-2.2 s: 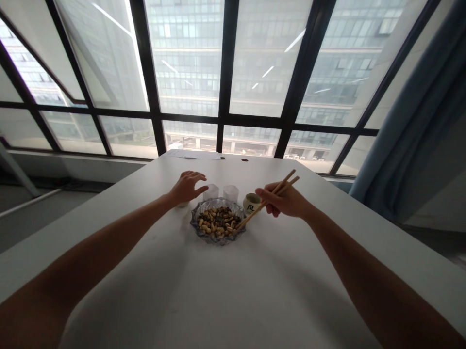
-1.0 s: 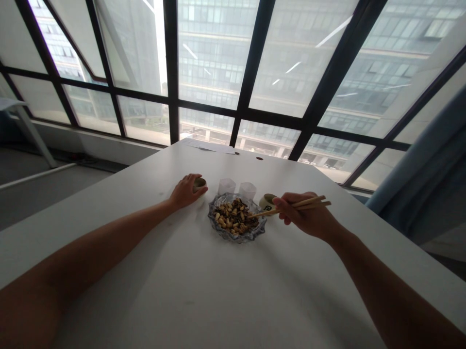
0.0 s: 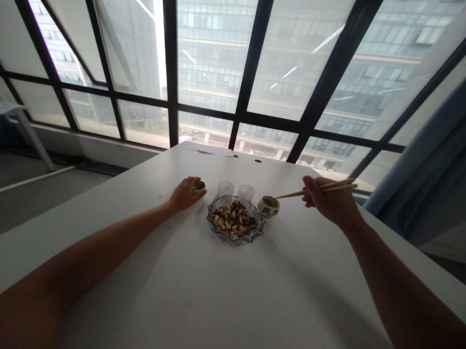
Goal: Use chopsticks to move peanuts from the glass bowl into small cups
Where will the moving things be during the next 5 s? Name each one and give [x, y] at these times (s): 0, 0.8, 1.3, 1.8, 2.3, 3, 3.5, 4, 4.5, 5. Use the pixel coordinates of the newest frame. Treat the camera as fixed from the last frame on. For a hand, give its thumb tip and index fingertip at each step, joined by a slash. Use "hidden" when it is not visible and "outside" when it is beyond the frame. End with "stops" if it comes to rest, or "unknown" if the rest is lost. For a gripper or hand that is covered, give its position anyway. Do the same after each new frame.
pair of wooden chopsticks: [312, 191] [283, 202] [287, 204] [284, 205] [292, 198] [268, 195] [267, 181] [289, 198] [282, 204] [283, 199]
left hand: [204, 191]/[201, 181] [205, 191]/[201, 181] [204, 191]/[201, 181] [204, 191]/[200, 180] [205, 200]/[204, 180] [207, 201]/[206, 180] [209, 203]/[207, 182] [209, 202]/[206, 182] [208, 202]/[205, 182] [207, 197]/[201, 181]
right hand: [303, 177]/[304, 193] [274, 189]/[276, 204] [275, 190]/[280, 207] [273, 195]/[276, 209] [289, 181]/[284, 197] [268, 179]/[263, 194] [258, 160]/[261, 182] [282, 182]/[280, 200] [275, 189]/[274, 205] [286, 182]/[285, 196]

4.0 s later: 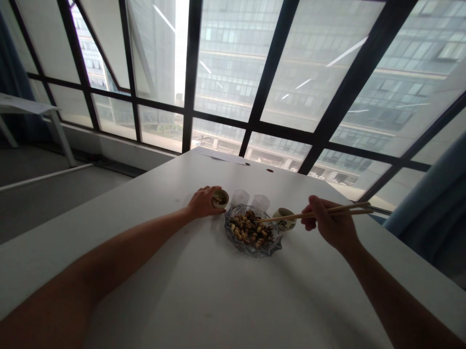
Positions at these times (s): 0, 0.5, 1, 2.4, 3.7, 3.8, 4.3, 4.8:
pair of wooden chopsticks: [313, 214] [306, 219] [303, 213] [321, 208] [299, 220] [299, 219] [297, 226] [299, 245]
left hand: [223, 210]/[221, 189] [223, 209]/[220, 189] [222, 204]/[216, 188] [246, 201]/[250, 182] [244, 195]/[238, 186] [236, 192]/[231, 186] [224, 199]/[218, 186] [224, 199]/[219, 186]
right hand: [307, 197]/[302, 214] [299, 203]/[295, 219] [306, 196]/[305, 210] [328, 191]/[315, 207] [298, 204]/[291, 222] [292, 206]/[289, 221] [292, 215]/[288, 228] [303, 237]/[292, 243]

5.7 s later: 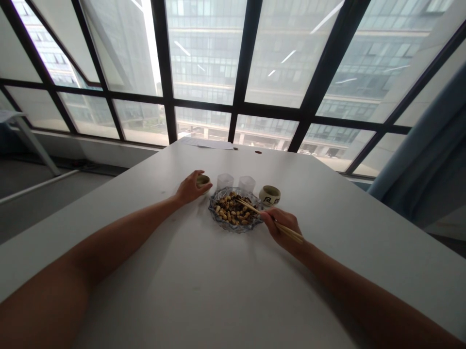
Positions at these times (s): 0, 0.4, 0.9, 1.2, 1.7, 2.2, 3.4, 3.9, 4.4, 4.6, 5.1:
pair of wooden chopsticks: [271, 220] [276, 214] [270, 213] [270, 215] [270, 212] [279, 205] [276, 208] [276, 209] [283, 197] [291, 193] [297, 197]
left hand: [210, 185]/[204, 174] [210, 185]/[204, 174] [211, 185]/[204, 174] [210, 185]/[204, 173] [210, 185]/[204, 173] [210, 185]/[204, 173] [210, 187]/[205, 174] [210, 186]/[205, 174] [210, 187]/[205, 173] [212, 183]/[205, 170] [253, 188]/[249, 169]
right hand: [261, 214]/[263, 222] [271, 209]/[269, 214] [264, 209]/[265, 215] [264, 210]/[265, 219] [262, 205]/[266, 217] [275, 195]/[271, 206] [270, 199]/[270, 214] [268, 202]/[271, 217] [289, 183]/[279, 196] [300, 180]/[287, 192] [295, 189]/[289, 195]

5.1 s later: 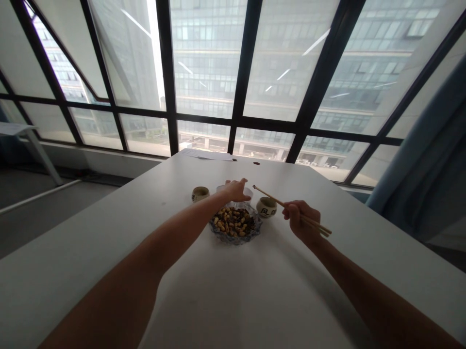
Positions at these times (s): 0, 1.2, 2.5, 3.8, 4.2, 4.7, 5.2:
pair of wooden chopsticks: [291, 209] [298, 201] [321, 196] [273, 218] [275, 218] [280, 214] [275, 215]
left hand: [250, 200]/[247, 181] [235, 194]/[230, 179] [274, 220]/[270, 203] [201, 203]/[197, 188] stops
right hand: [289, 203]/[284, 208] [304, 191]/[292, 201] [318, 182]/[313, 198] [260, 211]/[268, 225] [261, 212]/[269, 226] [269, 207]/[273, 219] [264, 209]/[270, 221]

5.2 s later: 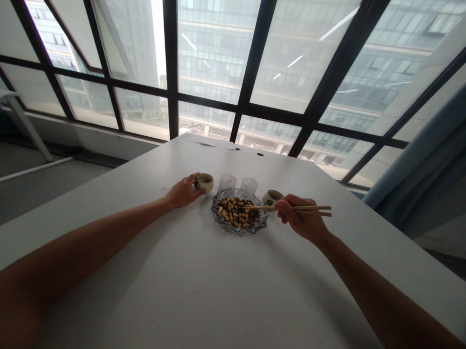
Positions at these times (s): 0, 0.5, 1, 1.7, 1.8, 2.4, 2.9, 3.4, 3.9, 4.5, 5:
pair of wooden chopsticks: [287, 208] [289, 210] [288, 210] [304, 201] [321, 195] [306, 201] [288, 205] [282, 208] [292, 205] [290, 207] [292, 203]
right hand: [277, 201]/[280, 214] [278, 201]/[280, 217] [276, 204]/[280, 217] [299, 188]/[291, 202] [316, 180]/[306, 194] [303, 180]/[296, 201] [281, 191]/[278, 206] [268, 201]/[271, 211] [280, 193]/[278, 208] [281, 197]/[279, 210] [293, 187]/[284, 201]

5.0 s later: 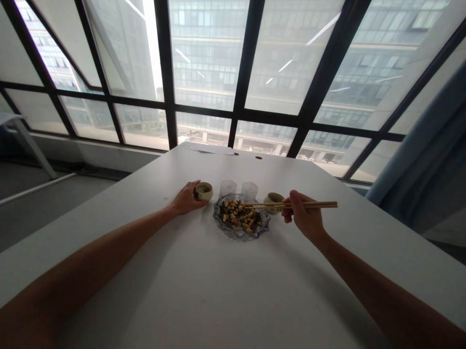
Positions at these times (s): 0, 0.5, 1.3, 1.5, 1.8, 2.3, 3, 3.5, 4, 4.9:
pair of wooden chopsticks: [291, 206] [284, 212] [260, 193] [269, 205] [261, 207] [290, 209] [292, 222] [292, 216] [267, 187] [285, 187]
left hand: [206, 201]/[201, 183] [204, 202]/[202, 183] [208, 205]/[204, 186] [208, 204]/[203, 186] [208, 203]/[202, 186] [206, 198]/[196, 181] [232, 189]/[224, 181] [231, 188]/[234, 173] [235, 188]/[234, 173] [231, 190]/[228, 174]
right hand: [290, 189]/[284, 204] [294, 201]/[284, 211] [256, 180]/[252, 194] [264, 195]/[262, 210] [250, 203]/[255, 215] [301, 194]/[290, 207] [297, 212]/[285, 219] [305, 205]/[290, 214] [260, 182]/[260, 190] [287, 169]/[280, 186]

